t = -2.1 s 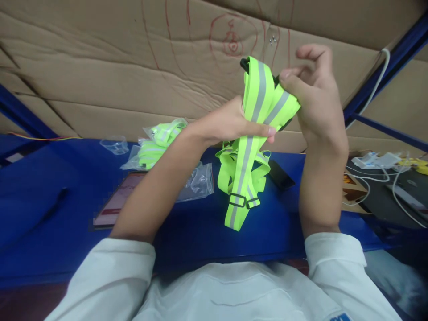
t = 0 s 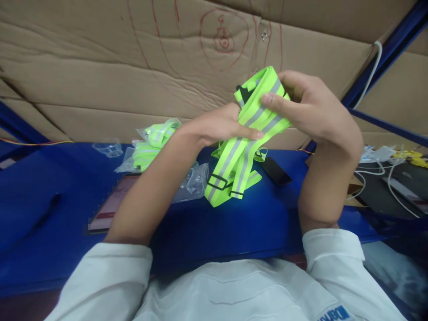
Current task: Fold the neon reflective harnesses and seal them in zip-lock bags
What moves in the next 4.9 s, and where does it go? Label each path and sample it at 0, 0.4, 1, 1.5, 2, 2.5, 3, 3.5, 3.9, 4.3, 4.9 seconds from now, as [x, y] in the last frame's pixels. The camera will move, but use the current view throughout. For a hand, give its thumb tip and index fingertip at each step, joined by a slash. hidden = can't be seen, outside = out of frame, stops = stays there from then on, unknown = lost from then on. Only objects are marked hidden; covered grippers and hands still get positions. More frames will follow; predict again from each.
neon reflective harness: [251, 132] [260, 126] [252, 139] [260, 122] [262, 119] [247, 141] [262, 123] [269, 108] [263, 118] [256, 116] [259, 106]
left hand: [265, 140]/[270, 125] [265, 147]/[267, 137] [275, 144]/[270, 132] [263, 150]/[267, 142] [269, 144]/[270, 136] [272, 142]/[269, 135] [272, 149]/[271, 138] [271, 154]/[275, 142] [261, 156]/[267, 140] [267, 135]/[267, 123] [269, 124]/[269, 122]
right hand: [257, 97]/[262, 105] [287, 67]/[286, 97] [259, 83]/[254, 115] [257, 107]/[258, 105] [276, 79]/[273, 60] [249, 141]/[242, 111] [267, 108]/[251, 79] [276, 83]/[277, 99] [273, 82]/[269, 108] [268, 67]/[269, 99] [260, 97]/[252, 74]

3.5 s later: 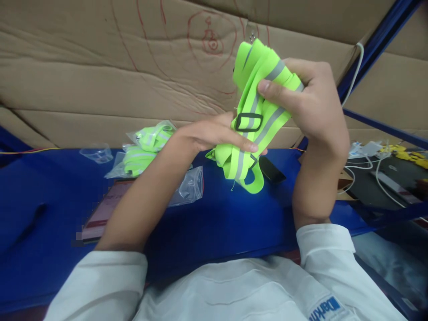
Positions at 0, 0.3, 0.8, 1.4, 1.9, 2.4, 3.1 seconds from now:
neon reflective harness: [257, 109] [252, 119] [246, 117] [248, 107] [255, 108] [256, 104] [248, 107]
left hand: [261, 154]/[265, 142] [253, 156]/[259, 140] [257, 136]/[257, 124] [257, 125]/[258, 123] [256, 135]/[258, 106] [241, 124]/[246, 100] [253, 119]/[251, 82]
right hand: [262, 84]/[264, 100] [259, 84]/[258, 109] [254, 69]/[258, 100] [247, 99]/[239, 76] [257, 81]/[260, 90] [263, 79]/[267, 91] [247, 98]/[243, 80]

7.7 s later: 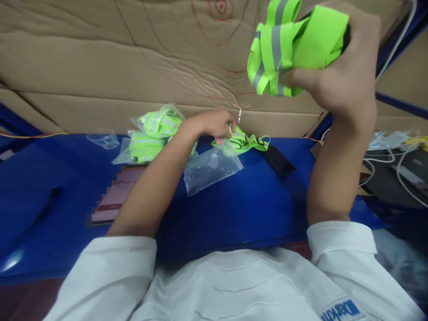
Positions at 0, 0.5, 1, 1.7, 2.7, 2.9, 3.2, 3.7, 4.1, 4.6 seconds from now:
neon reflective harness: [294, 46] [282, 133] [279, 140] [279, 142] [282, 136] [281, 135] [270, 149] [263, 156] [265, 163] [262, 166]
clear zip-lock bag: [213, 168] [221, 178] [231, 167] [231, 165] [229, 151] [227, 150] [224, 146] [227, 168] [223, 155] [221, 155]
left hand: [234, 141]/[234, 136] [240, 190]/[248, 147] [241, 175]/[257, 146] [261, 161]/[271, 115] [256, 156]/[278, 113] [259, 154]/[277, 113] [256, 161]/[275, 118] [252, 165]/[255, 126] [252, 173]/[268, 136] [253, 173]/[266, 143]
right hand: [281, 78]/[288, 31] [283, 134]/[286, 132] [280, 142]/[279, 138] [276, 146]/[276, 139] [286, 131]/[282, 129] [286, 132]/[280, 131] [271, 152]/[271, 144] [268, 154]/[265, 144] [269, 156]/[263, 153] [254, 162]/[257, 151]

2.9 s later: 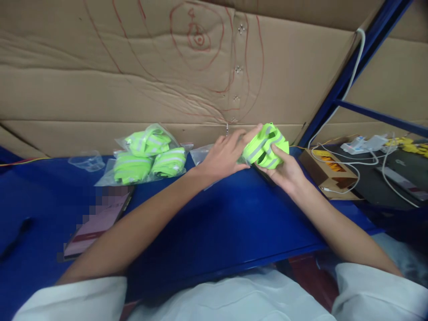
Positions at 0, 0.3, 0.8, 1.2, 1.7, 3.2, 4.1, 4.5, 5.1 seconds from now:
neon reflective harness: [265, 147] [257, 160] [252, 167] [254, 175] [252, 177] [246, 180] [245, 177] [246, 178] [245, 174]
clear zip-lock bag: [214, 164] [211, 161] [216, 182] [212, 169] [210, 169] [213, 169] [210, 171] [210, 169] [207, 168]
left hand: [247, 166]/[259, 126] [244, 174]/[257, 131] [242, 177]/[242, 139] [242, 185]/[254, 147] [244, 185]/[254, 154] [243, 193]/[249, 157] [245, 193]/[249, 155] [246, 191]/[257, 158] [242, 188]/[249, 154]
right hand: [269, 144]/[264, 142] [257, 164]/[258, 155] [256, 165]/[253, 155] [257, 167]/[252, 164] [243, 174]/[246, 162] [248, 177]/[242, 174] [248, 173]/[244, 169] [247, 172]/[244, 169] [249, 181]/[240, 163]

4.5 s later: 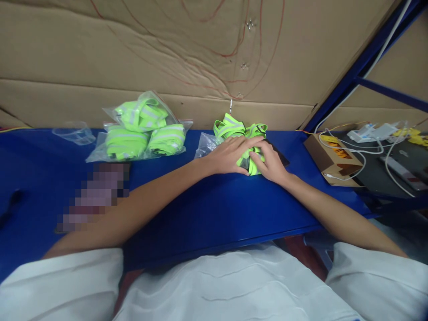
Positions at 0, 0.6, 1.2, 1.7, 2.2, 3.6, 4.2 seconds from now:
neon reflective harness: [249, 160] [248, 156] [253, 149] [244, 156] [220, 164] [222, 214] [217, 206]
clear zip-lock bag: [211, 149] [207, 148] [212, 148] [208, 149] [222, 163] [220, 209] [215, 203]
left hand: [248, 173]/[263, 139] [244, 170]/[254, 135] [248, 172]/[257, 129] [247, 173]/[262, 130] [252, 168]/[262, 124] [210, 172]/[211, 174] [201, 165]/[200, 172]
right hand: [251, 154]/[247, 150] [252, 163]/[243, 144] [250, 149]/[255, 141] [250, 154]/[242, 153] unknown

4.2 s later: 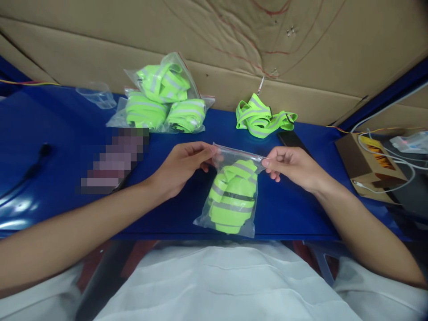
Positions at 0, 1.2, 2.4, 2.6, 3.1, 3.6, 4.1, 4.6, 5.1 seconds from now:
neon reflective harness: [233, 196] [234, 212] [232, 223] [233, 215] [233, 203] [234, 195] [228, 207] [225, 204] [223, 190]
clear zip-lock bag: [231, 192] [231, 208] [231, 220] [231, 211] [231, 201] [233, 193] [227, 204] [224, 200] [221, 188]
left hand: [222, 149]/[219, 156] [236, 171]/[233, 169] [237, 179]/[237, 177] [234, 171]/[236, 170] [237, 166]/[237, 162] [233, 159]/[232, 159] [220, 169]/[216, 180] [217, 168]/[215, 180] [216, 161]/[215, 174]
right hand: [260, 163]/[268, 169] [251, 173]/[252, 173] [245, 180]/[244, 179] [247, 174]/[246, 172] [248, 166]/[248, 168] [251, 161]/[250, 160] [249, 164]/[247, 168] [248, 169]/[246, 171] [247, 164]/[246, 167]

